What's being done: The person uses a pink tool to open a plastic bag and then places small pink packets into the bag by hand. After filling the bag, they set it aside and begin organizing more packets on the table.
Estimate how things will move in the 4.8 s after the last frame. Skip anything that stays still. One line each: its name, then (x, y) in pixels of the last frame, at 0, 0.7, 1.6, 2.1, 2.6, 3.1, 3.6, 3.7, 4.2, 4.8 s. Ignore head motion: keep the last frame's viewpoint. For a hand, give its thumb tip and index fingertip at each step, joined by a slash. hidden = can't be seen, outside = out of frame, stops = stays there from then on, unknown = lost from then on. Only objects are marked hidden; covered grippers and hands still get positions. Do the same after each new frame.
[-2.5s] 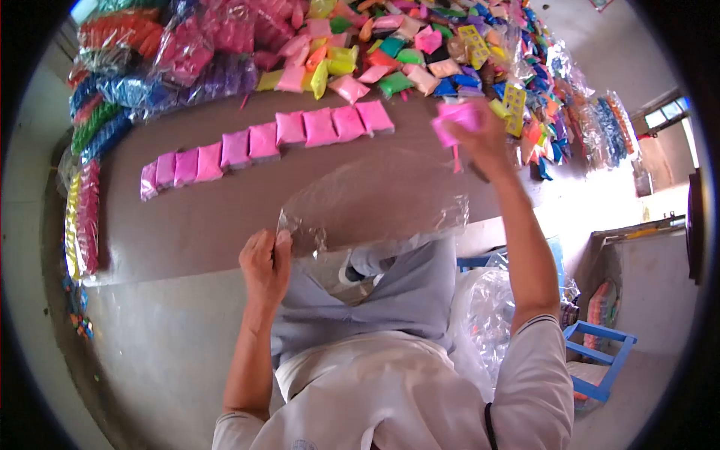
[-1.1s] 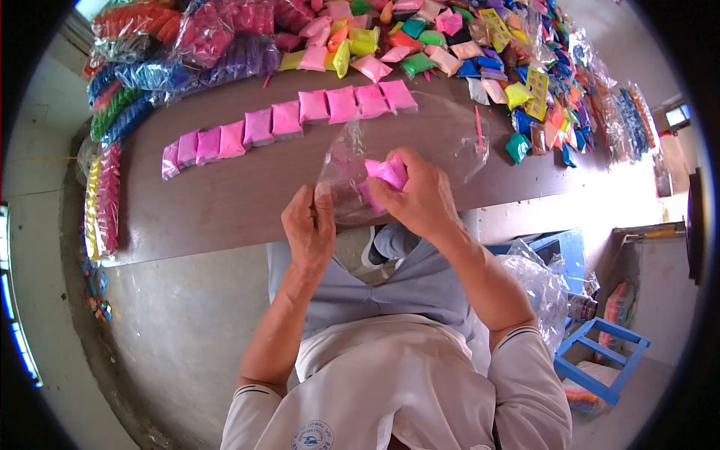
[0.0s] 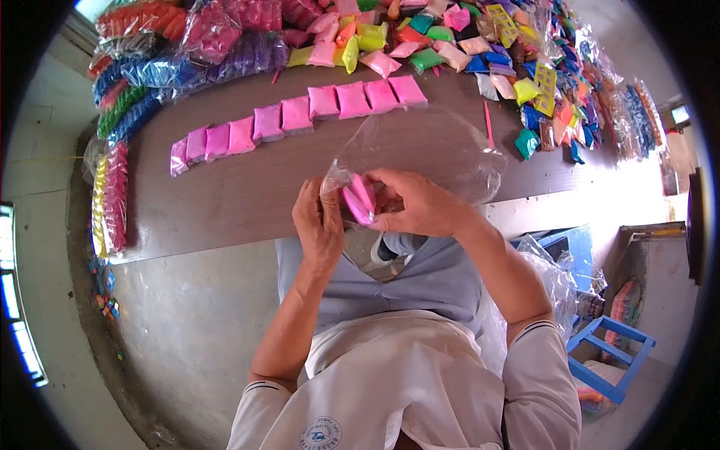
clear plastic bag: (416, 163) (416, 161) (396, 185) (402, 181) (403, 182) (400, 194) (399, 190) (399, 184) (397, 192) (398, 193)
bunch of pink packets: (359, 199) (354, 202) (332, 210) (332, 207) (319, 192) (329, 197) stops
bunch of pink packets: (394, 93) (394, 93) (394, 93) (394, 93) (394, 93) (394, 93) (394, 93) (394, 93) (381, 90) (408, 73)
left hand: (328, 181)/(336, 188) (353, 197)/(345, 186) (311, 177)/(320, 187) (329, 171)/(334, 179) (328, 178)/(327, 176) (334, 179)/(333, 183) (329, 184)/(330, 181) (328, 187)/(330, 183) (330, 194)/(327, 188) (330, 194)/(328, 195)
right hand: (368, 229)/(361, 198) (360, 221)/(372, 198) (347, 219)/(348, 195) (334, 222)/(343, 196) (329, 208)/(333, 185) (447, 198)/(451, 193) (440, 90)/(427, 71) (419, 100)/(404, 83) (399, 89)/(385, 69) (412, 89)/(408, 73)

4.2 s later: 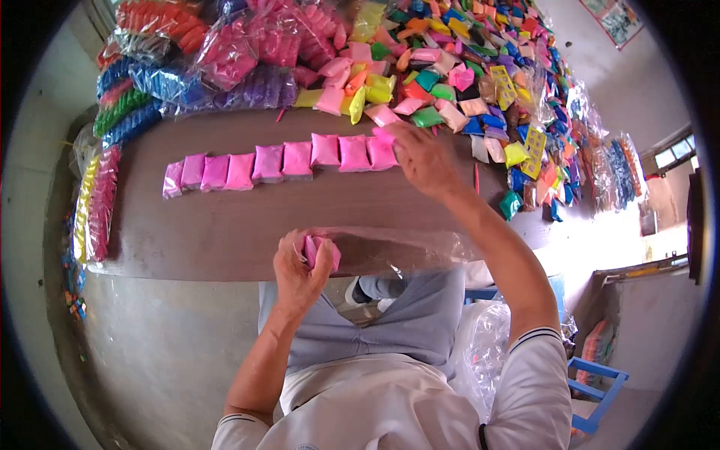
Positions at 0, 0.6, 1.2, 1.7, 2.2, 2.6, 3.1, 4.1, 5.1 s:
clear plastic bag: (388, 250) (390, 252) (380, 243) (402, 219) (395, 227) (401, 220) (393, 235) (394, 233) (386, 245)
bunch of pink packets: (384, 147) (410, 133) (391, 268) (364, 243) (366, 255) (356, 248) (351, 257) stops
left hand: (325, 245)/(322, 239) (325, 246)/(323, 246) (329, 241)/(327, 245) (327, 241)/(319, 241) (328, 242)/(321, 241) (327, 241)/(321, 242) (327, 239)/(322, 234) (344, 243)/(330, 232) (340, 249)/(328, 233)
right hand: (400, 149)/(391, 128) (413, 150)/(411, 132) (393, 284)/(396, 265) (359, 252)/(371, 217) (362, 248)/(364, 232) (348, 234)/(361, 213) (351, 275)/(354, 228) (351, 273)/(344, 226) (365, 169)/(353, 142)

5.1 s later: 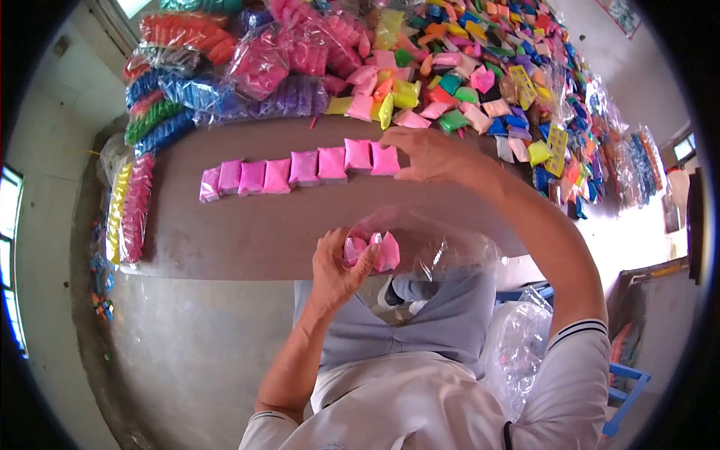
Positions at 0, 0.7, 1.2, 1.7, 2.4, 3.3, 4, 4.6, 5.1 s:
clear plastic bag: (419, 243) (416, 239) (422, 240) (431, 229) (426, 232) (426, 228) (407, 237) (409, 235) (428, 227)
bunch of pink packets: (371, 156) (356, 157) (396, 118) (445, 244) (410, 250) (411, 245) stops
bunch of pink packets: (317, 165) (317, 165) (317, 165) (317, 165) (317, 165) (317, 165) (317, 165) (301, 170) (410, 101)
right hand: (396, 171)/(384, 146) (359, 170)/(352, 141) (398, 121)/(396, 114) (444, 255)/(451, 250) (408, 278)/(408, 226) (421, 287)/(421, 226) (339, 179)/(329, 156) (308, 186)/(296, 156) (408, 133)/(414, 97)

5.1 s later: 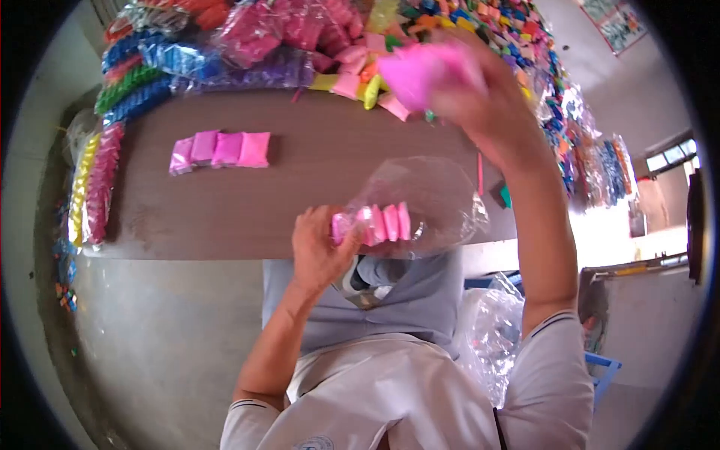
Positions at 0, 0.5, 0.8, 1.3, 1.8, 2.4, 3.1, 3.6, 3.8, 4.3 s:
clear plastic bag: (414, 206) (412, 207) (412, 209) (409, 208) (410, 213) (384, 238) (432, 200) (406, 210) (412, 211) (414, 213)
bunch of pink packets: (430, 74) (423, 213) (423, 221) (418, 220) (423, 220) hidden hidden (422, 222) stops
bunch of pink packets: (241, 150) (241, 150) (241, 150) (241, 150) (241, 150) (241, 150) (227, 154) (486, 231) (455, 231) (447, 216)
right hand: (426, 103)/(431, 73) (414, 226)/(434, 207) (422, 244)/(439, 204) (419, 239)/(427, 199) (460, 265)/(454, 249) (259, 167)/(250, 144) (230, 162)/(221, 134) (475, 254)/(474, 201) (449, 240)/(461, 216) (446, 212)/(454, 209)

